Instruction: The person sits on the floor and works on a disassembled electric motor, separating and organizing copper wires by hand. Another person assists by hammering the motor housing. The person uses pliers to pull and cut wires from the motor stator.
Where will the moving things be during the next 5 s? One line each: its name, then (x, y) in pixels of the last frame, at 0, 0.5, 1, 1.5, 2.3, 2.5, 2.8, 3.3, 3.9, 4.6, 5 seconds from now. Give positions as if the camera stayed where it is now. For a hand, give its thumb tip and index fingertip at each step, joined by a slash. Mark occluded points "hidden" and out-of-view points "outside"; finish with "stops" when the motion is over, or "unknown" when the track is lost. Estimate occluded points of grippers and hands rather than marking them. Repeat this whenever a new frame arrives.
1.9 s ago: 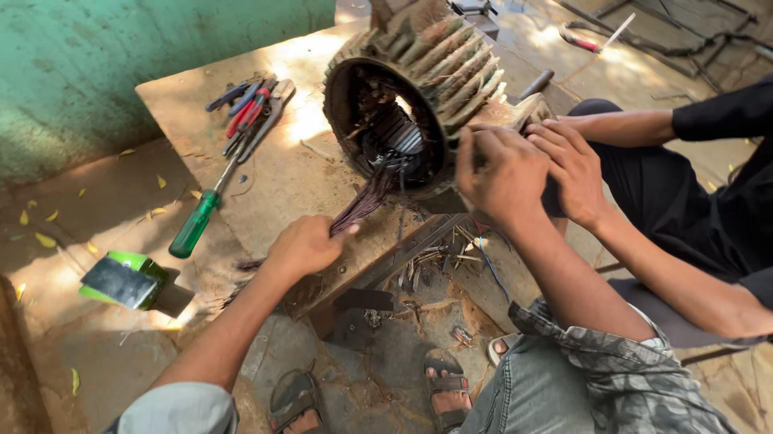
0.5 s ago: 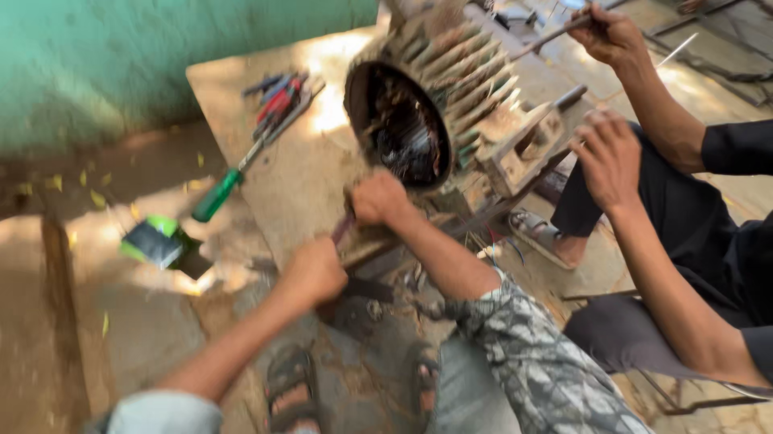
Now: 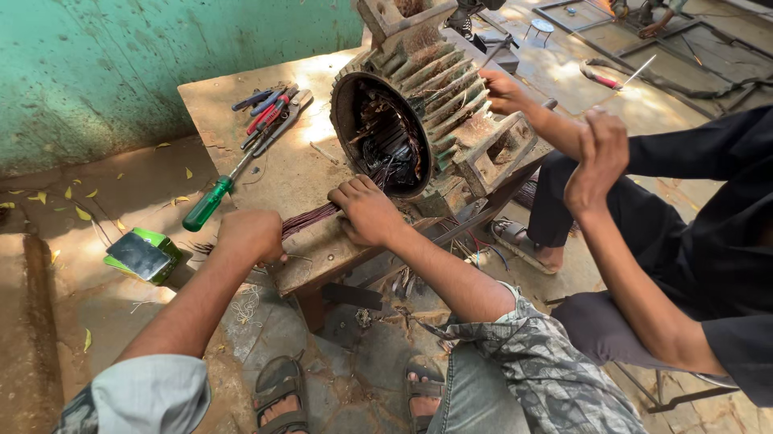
red-handled pliers: (266, 116) (266, 116) (266, 116) (266, 116) (266, 116) (266, 116) (266, 116) (266, 116) (266, 116) (266, 116) (272, 89)
copper wire bundle: hidden hidden hidden hidden (300, 207) (306, 207) (314, 208) (310, 204) (360, 91) (441, 88) (426, 59)
thick copper wire bundle: (302, 221) (309, 215) (306, 240) (306, 242) (325, 252) (332, 256) (320, 253) (368, 258) (329, 253) stops
left hand: (285, 261)/(268, 242) (282, 234)/(279, 228) (264, 159)/(246, 148) (298, 237)/(285, 220) (262, 232)/(264, 222) (267, 236)/(269, 227) (275, 241)/(280, 231) (260, 212)/(299, 195) (342, 144)/(343, 121) (287, 122)/(271, 117) (274, 116)/(267, 111)
right hand: (346, 224)/(336, 195) (320, 224)/(314, 201) (324, 226)/(313, 209) (357, 236)/(338, 217) (361, 266)/(341, 236) (333, 243)/(338, 220) (316, 232)/(330, 228) (342, 261)/(357, 256) (350, 162)/(355, 151) (384, 130)/(385, 139) (370, 126)/(391, 148)

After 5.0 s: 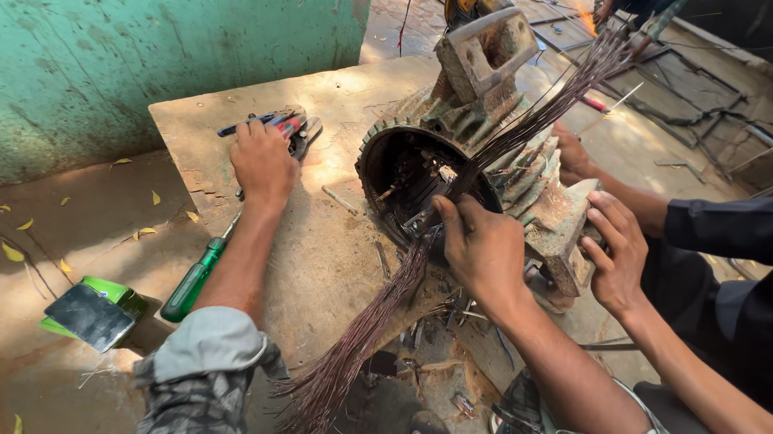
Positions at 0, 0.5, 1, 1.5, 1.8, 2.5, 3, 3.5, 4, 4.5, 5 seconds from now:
red-handled pliers: (290, 127) (392, 102) (393, 370) (453, 296) (459, 294) (455, 292) (455, 278) (450, 280) stops
copper wire bundle: (525, 127) (518, 142) (521, 157) (538, 146) (533, 147) (533, 160) (523, 143) (594, 166) (556, 177) (562, 190) (574, 191)
left hand: (282, 150)/(273, 144) (344, 132)/(352, 129) (446, 373)/(445, 323) (470, 352)/(495, 299) (467, 358)/(500, 309) (459, 318)/(483, 303) (474, 286)/(473, 293) (467, 291)/(464, 298) (465, 293)/(460, 301) (474, 299)/(465, 302) (477, 302)/(466, 304)
right hand: (439, 202)/(460, 228) (446, 211)/(476, 208) (463, 215)/(489, 204) (465, 215)/(485, 200) (462, 214)/(482, 197) (460, 223)/(479, 207) (470, 215)/(485, 200) (595, 159)/(572, 139) (596, 142)/(562, 178) (605, 144)/(574, 198) (588, 154)/(568, 203)

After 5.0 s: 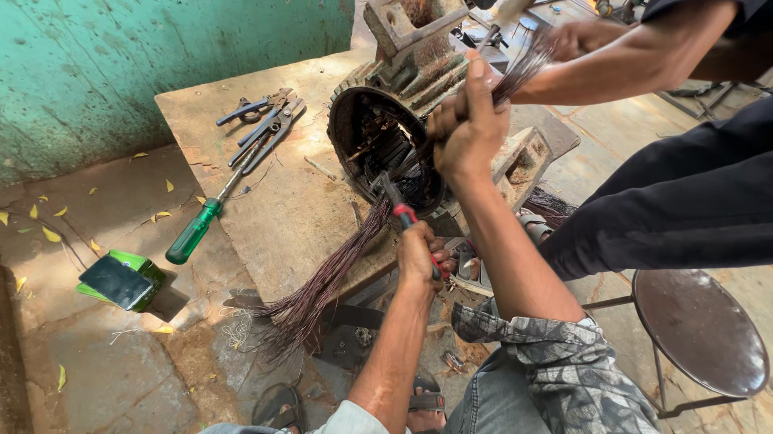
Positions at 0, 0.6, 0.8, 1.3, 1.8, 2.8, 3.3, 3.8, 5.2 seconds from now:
red-handled pliers: (405, 217) (403, 217) (403, 213) (399, 216) (399, 218) (395, 220) (392, 222) (390, 226) (376, 230)
copper wire bundle: (477, 106) (462, 113) (464, 113) (455, 116) (463, 115) (460, 120) (463, 116) (446, 121) (450, 123)
left hand: (432, 234)/(423, 237) (431, 232)/(424, 239) (430, 230)/(426, 240) (430, 233)/(421, 241) (428, 233)/(424, 241) (425, 236)/(420, 243) (422, 237)/(416, 244) (421, 238)/(414, 244) (406, 242)/(404, 242)
right hand: (479, 69)/(477, 119) (457, 81)/(455, 125) (471, 75)/(463, 119) (472, 74)/(469, 123) (473, 78)/(467, 125) (463, 82)/(459, 133) (458, 83)/(454, 130) (459, 81)/(454, 124) (458, 84)/(451, 140)

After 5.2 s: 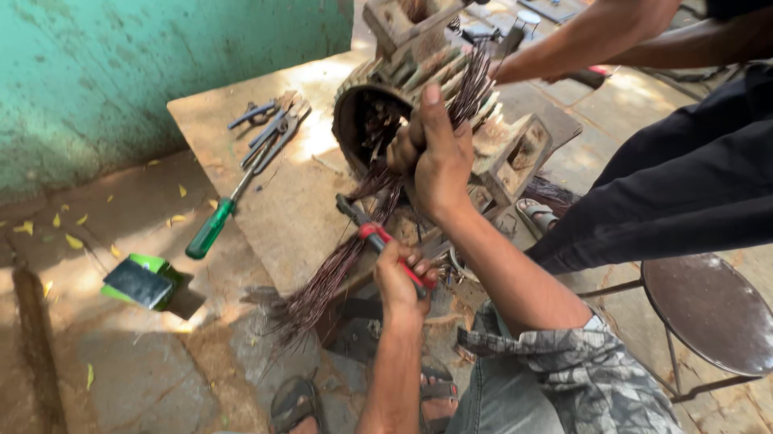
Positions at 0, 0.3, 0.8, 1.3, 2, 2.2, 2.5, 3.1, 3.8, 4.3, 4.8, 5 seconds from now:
red-handled pliers: (374, 236) (370, 237) (408, 245) (438, 252) (324, 222) (318, 220) stops
copper wire bundle: (435, 130) (455, 143) (538, 175) (558, 200) (497, 216) (492, 203) (454, 219) (430, 224) (483, 211) (479, 230) (516, 277) (550, 218)
left hand: (404, 247)/(402, 247) (399, 259)/(407, 228) (439, 293)/(427, 232) (469, 291)/(445, 238) (332, 228)/(344, 218) (332, 236)/(357, 222) (303, 237)/(337, 234) (341, 213)/(367, 233) (527, 262)/(483, 210) (512, 268)/(497, 260) (500, 320)/(478, 286) (462, 300)/(448, 285)
right hand: (439, 93)/(437, 146) (488, 93)/(471, 154) outside/(715, 142) outside/(720, 178) outside/(727, 149) outside/(695, 143) (638, 79)/(599, 150) (507, 155)/(509, 204) (472, 176)/(467, 205) (462, 202)/(488, 234) (519, 260)/(518, 262) (543, 214)/(555, 218)

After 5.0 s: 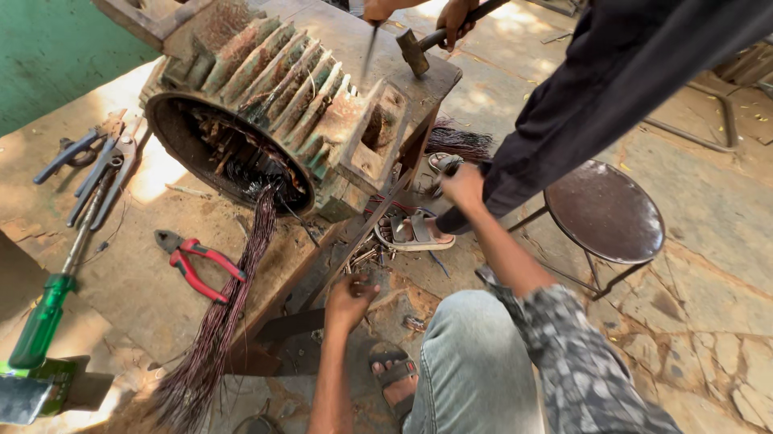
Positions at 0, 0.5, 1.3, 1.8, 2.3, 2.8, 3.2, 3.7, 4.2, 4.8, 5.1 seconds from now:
red-handled pliers: (194, 259) (194, 259) (180, 265) (164, 259) outside outside outside outside outside outside outside
copper wire bundle: (447, 175) (447, 138) hidden hidden hidden hidden hidden hidden hidden hidden hidden
thick copper wire bundle: (230, 301) (230, 301) (234, 294) (239, 297) (232, 310) (249, 302) (247, 305) (250, 305) (249, 299) (231, 308) (230, 312)
left hand: (379, 286)/(364, 274) (362, 275)/(355, 272) (185, 283)/(142, 286) (119, 293)/(128, 278) outside outside outside outside outside outside outside
right hand: (439, 172)/(452, 172) (455, 143)/(458, 135) (235, 284)/(214, 271) (232, 313)/(214, 302) (233, 313)/(190, 306) (240, 310)/(197, 290) (237, 302)/(206, 293) (228, 297)/(226, 290) (234, 301)/(219, 289) (203, 322)/(172, 312) (218, 309)/(189, 314)

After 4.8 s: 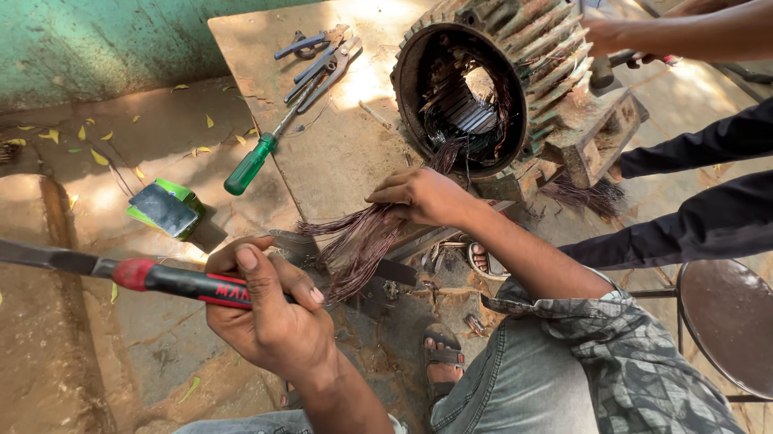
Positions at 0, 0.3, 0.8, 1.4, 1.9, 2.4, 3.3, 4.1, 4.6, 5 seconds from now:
red-handled pliers: (139, 275) (125, 290) (140, 300) (297, 243) (343, 218) (349, 194) (462, 168) (459, 157) (471, 160) (467, 170)
thick copper wire bundle: (380, 223) (381, 225) (400, 226) (385, 211) (421, 36) (436, 25) (443, 12) (419, 9) stops
left hand: (245, 253)/(260, 247) (234, 261)/(254, 256) (251, 272)/(272, 267) (400, 255)/(399, 258) (422, 246)/(409, 230) (397, 259)/(395, 209) (446, 225)/(489, 159) (424, 206)/(461, 152) (453, 216)/(479, 147) (468, 210)/(476, 157)
right hand: (385, 220)/(368, 200) (403, 216)/(381, 208) (409, 267)/(394, 230) (390, 228)/(377, 203) (391, 60)/(392, 89) (413, 42)/(416, 73) (420, 58)/(425, 25) (417, 70)/(432, 48) (414, 75)/(431, 54) (408, 78)/(431, 63)

